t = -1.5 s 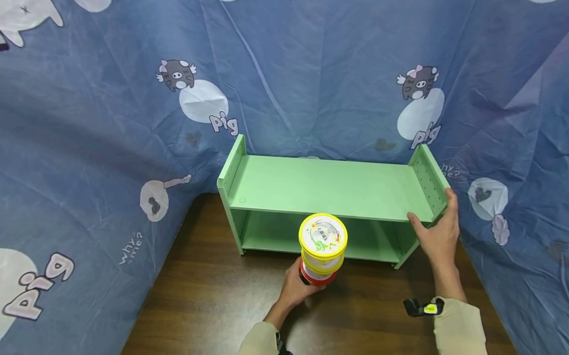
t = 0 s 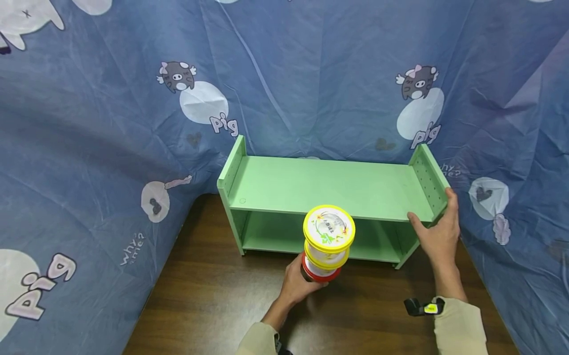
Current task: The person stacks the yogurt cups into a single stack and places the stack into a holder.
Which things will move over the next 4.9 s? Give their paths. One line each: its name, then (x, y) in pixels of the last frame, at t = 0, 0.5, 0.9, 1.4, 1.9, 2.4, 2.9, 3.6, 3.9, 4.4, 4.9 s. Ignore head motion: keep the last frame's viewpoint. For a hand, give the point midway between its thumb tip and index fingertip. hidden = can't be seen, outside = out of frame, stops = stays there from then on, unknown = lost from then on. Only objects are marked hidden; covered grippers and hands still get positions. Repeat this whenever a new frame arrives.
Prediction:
stack of three yogurt cups: (326, 245) (327, 239) (328, 236) (330, 232) (331, 227) (332, 220) (333, 211) (332, 198) (331, 192) (334, 180) (338, 171)
left hand: (317, 262) (318, 258) (317, 256) (319, 253) (318, 249) (320, 245) (321, 238) (322, 228) (321, 224) (323, 217) (326, 208)

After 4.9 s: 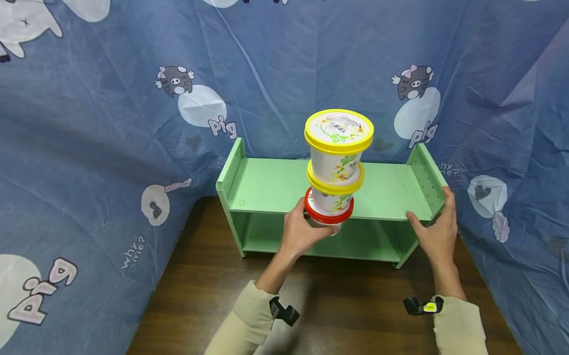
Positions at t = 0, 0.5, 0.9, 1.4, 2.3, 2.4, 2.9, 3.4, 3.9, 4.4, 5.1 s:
stack of three yogurt cups: (335, 172) (330, 162) (329, 154) (328, 151) (334, 147) stops
left hand: (324, 209) (320, 200) (320, 193) (320, 188) (324, 183) (324, 183) (325, 182) (323, 182) (323, 180) (322, 179) (310, 181)

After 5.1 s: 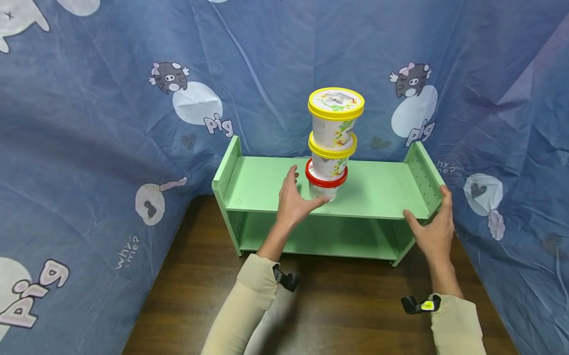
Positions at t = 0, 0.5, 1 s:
left hand: (307, 180) (300, 188) (293, 197)

